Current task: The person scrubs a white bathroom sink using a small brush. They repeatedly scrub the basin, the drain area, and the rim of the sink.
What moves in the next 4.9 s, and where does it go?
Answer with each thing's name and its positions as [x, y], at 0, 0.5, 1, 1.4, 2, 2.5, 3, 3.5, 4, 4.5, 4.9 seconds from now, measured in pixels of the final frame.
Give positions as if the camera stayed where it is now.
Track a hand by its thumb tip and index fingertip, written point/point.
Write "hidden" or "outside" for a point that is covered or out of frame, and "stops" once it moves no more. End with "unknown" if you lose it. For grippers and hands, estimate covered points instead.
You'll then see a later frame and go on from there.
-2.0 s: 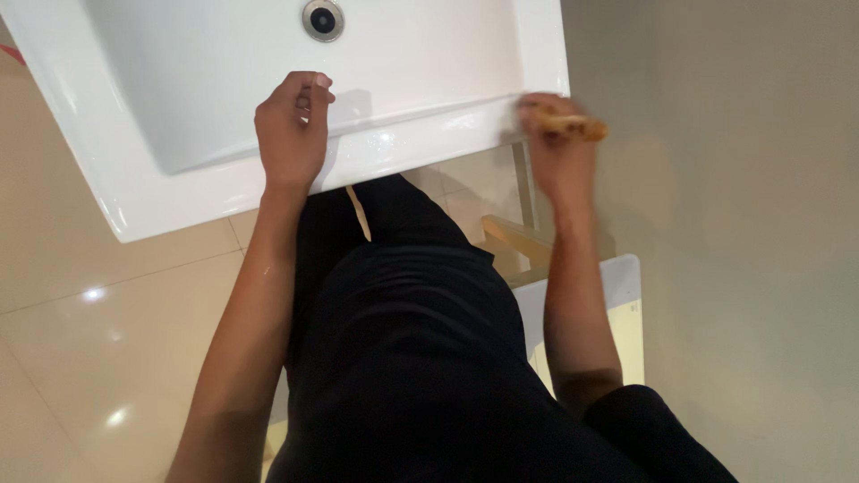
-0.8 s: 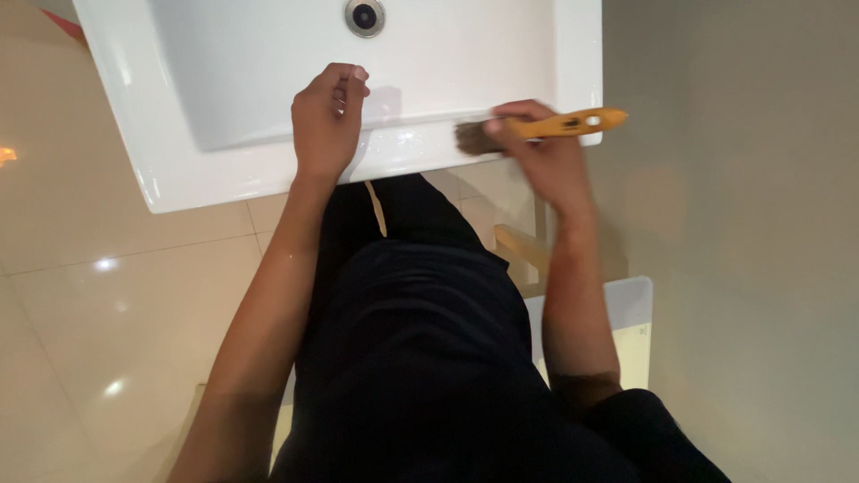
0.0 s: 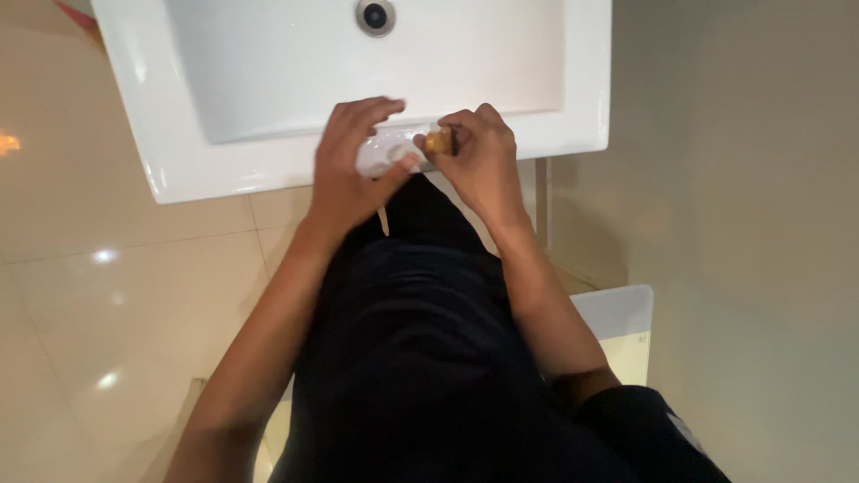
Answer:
small brush with wooden handle: [438, 141] [405, 130] [245, 155] [385, 150] [175, 172] [384, 137] [155, 150] [310, 143] [128, 158] [338, 143] [388, 148]
left hand: [417, 152]/[398, 105] [402, 126]/[393, 106] [240, 141]/[226, 126] [406, 150]/[395, 125] [157, 169]/[139, 143] [393, 133]/[390, 107] [133, 143]/[98, 113] [300, 139]/[290, 112] [105, 144]/[78, 119] [371, 159]/[355, 122] [416, 166]/[387, 111]
right hand: [421, 143]/[442, 127] [516, 116]/[513, 116] [520, 111]/[518, 113] [524, 111]/[522, 113] [533, 104]/[527, 107] [510, 103]/[505, 105] [512, 107]/[510, 112] [486, 107]/[481, 111] [479, 111]/[473, 113] [402, 161]/[399, 116] [427, 142]/[420, 140]

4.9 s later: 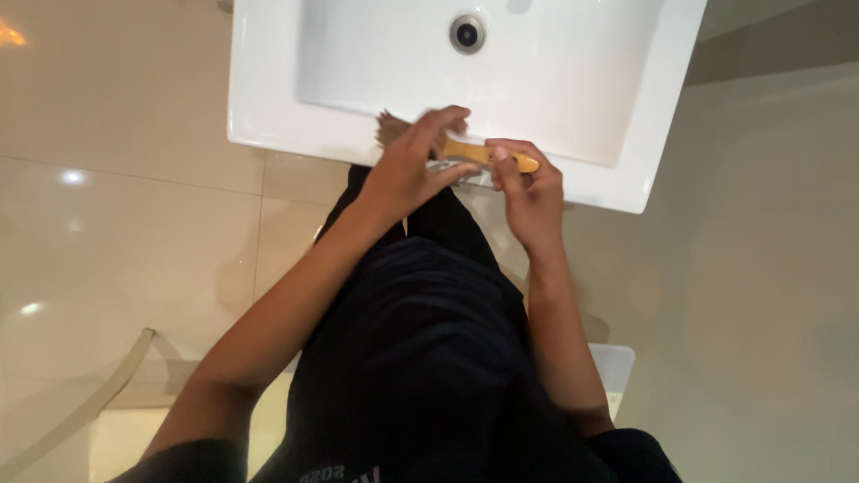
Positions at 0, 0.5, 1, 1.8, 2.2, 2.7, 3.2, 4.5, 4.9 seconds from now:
small brush with wooden handle: [456, 149] [668, 185] [491, 149] [484, 139] [702, 177] [681, 157] [630, 123] [602, 94] [345, 52]
left hand: [478, 172]/[467, 114] [337, 95]/[322, 75] [344, 80]/[332, 64] [343, 83]/[336, 71] [345, 84]/[336, 73] [346, 83]/[338, 77] [313, 75]/[300, 61] [252, 55]/[241, 40] [251, 54]/[247, 39]
right hand: [496, 152]/[486, 149] [716, 188]/[711, 184] [531, 130]/[518, 142] [524, 129]/[503, 131] [774, 165]/[738, 170] [742, 144]/[706, 160] [659, 96]/[643, 124] [619, 78]/[605, 107] [371, 49]/[358, 54]

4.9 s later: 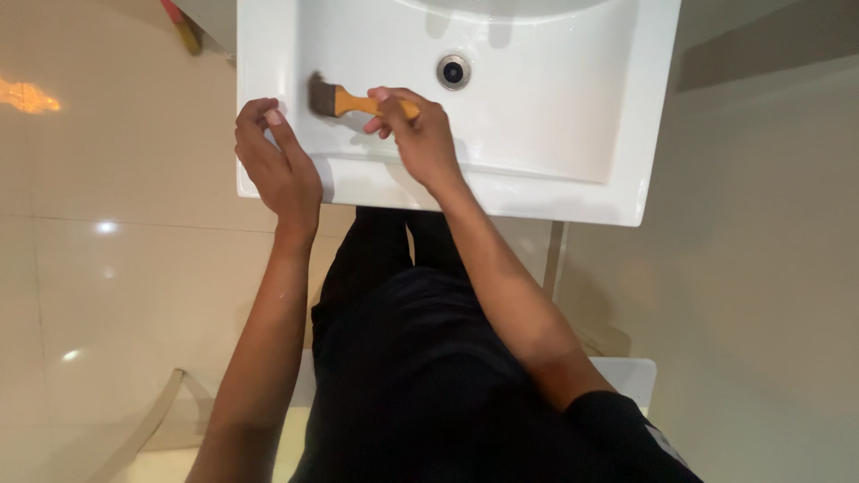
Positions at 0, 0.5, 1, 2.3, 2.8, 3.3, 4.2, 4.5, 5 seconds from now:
small brush with wooden handle: [360, 103] [601, 96] [364, 85] [444, 126] [481, 124] [601, 73] [615, 49] [552, 136] [616, 108]
left hand: [276, 114]/[272, 100] [289, 111]/[281, 97] [278, 77]/[285, 73] [297, 77]/[291, 75] [301, 80]/[294, 77] [306, 82]/[300, 76] [321, 91]/[317, 90] stops
right hand: [383, 100]/[371, 104] [619, 75]/[606, 97] [374, 82]/[363, 84] [463, 103]/[452, 104] [468, 130]/[456, 126] [607, 77]/[597, 71] [611, 66]/[603, 62] [565, 104]/[555, 110] [634, 70]/[625, 93]

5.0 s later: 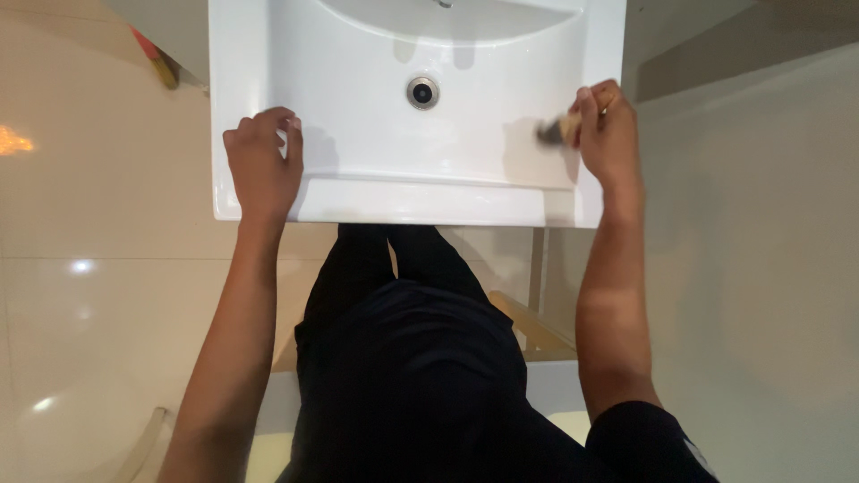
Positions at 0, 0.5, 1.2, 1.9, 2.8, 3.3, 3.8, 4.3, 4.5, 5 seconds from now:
small brush with wooden handle: [572, 123] [580, 138] [487, 135] [484, 75] [480, 66] [486, 63] [411, 69] [445, 63] [393, 74] [374, 78]
left hand: [295, 123]/[292, 118] [357, 153]/[347, 141] [354, 154]/[347, 148] [284, 94]/[262, 53] [281, 83]/[258, 33] [284, 85]/[261, 37] [286, 87]/[264, 40] [295, 89]/[264, 39] [295, 89]/[264, 38] [294, 82]/[256, 34]
right hand: [584, 88]/[579, 109] [598, 97]/[595, 111] [492, 156]/[479, 150] [474, 98]/[460, 90] [464, 94]/[463, 87] [491, 92]/[492, 98] [432, 100]/[431, 99] [440, 91]/[439, 94] [412, 106]/[413, 103] [392, 99]/[396, 107]

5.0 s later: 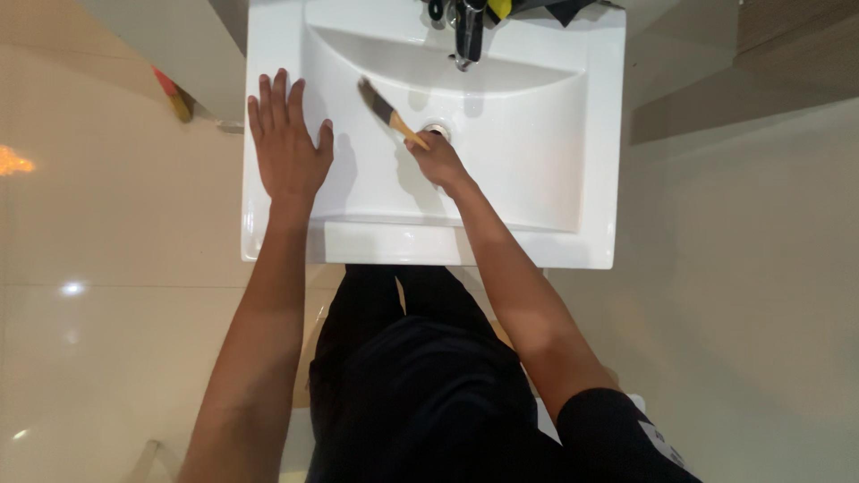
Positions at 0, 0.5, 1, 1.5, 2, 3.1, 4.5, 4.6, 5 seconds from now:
small brush with wooden handle: [395, 119] [497, 118] [417, 100] [558, 114] [520, 123] [510, 151] [557, 134] [540, 196] [562, 201]
left hand: [327, 123]/[297, 81] [330, 130]/[297, 77] [327, 129]/[296, 77] [328, 131]/[296, 78] [327, 131]/[297, 79] [322, 129]/[294, 76] [327, 136]/[305, 96] [341, 159]/[315, 119] [363, 184]/[350, 154]
right hand: [411, 139]/[414, 146] [462, 133]/[463, 132] [424, 137]/[423, 132] [543, 142]/[544, 144] [520, 141]/[510, 155] [518, 152]/[510, 149] [569, 150]/[565, 139] [554, 194]/[546, 189] [585, 193]/[572, 188]

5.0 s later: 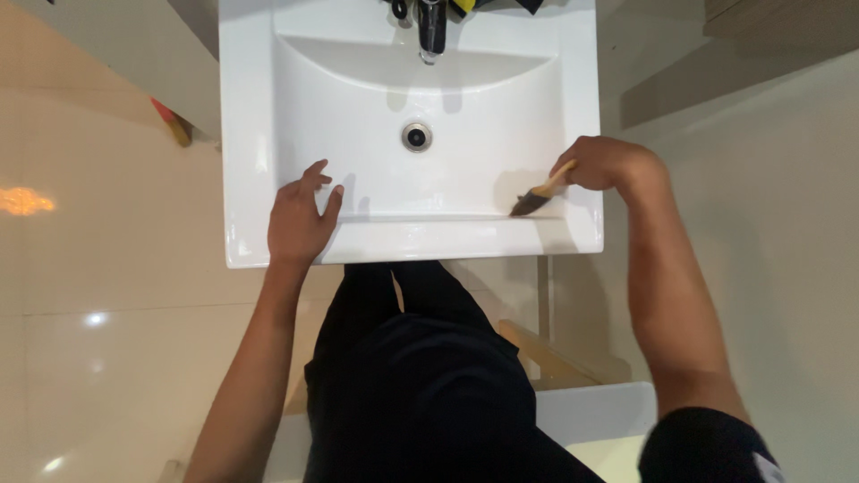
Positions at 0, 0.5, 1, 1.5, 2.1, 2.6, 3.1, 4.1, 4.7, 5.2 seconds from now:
small brush with wooden handle: [546, 188] [549, 134] [506, 117] [472, 201] [503, 176] [526, 154] [495, 168] [495, 193] [542, 166] [563, 203]
left hand: [339, 190]/[324, 162] [336, 192]/[323, 169] [336, 192]/[328, 176] [340, 193]/[331, 180] [339, 194]/[332, 183] [337, 190]/[331, 181] [339, 192]/[333, 183] [334, 193]/[328, 189] [334, 192]/[329, 189] [340, 192]/[335, 190]
right hand: [568, 177]/[554, 173] [569, 136]/[563, 124] [509, 136]/[500, 120] [498, 184]/[488, 178] [507, 178]/[504, 171] [532, 166]/[532, 158] [508, 170]/[505, 167] [503, 173]/[498, 179] [546, 147]/[539, 151] [586, 192]/[576, 195]

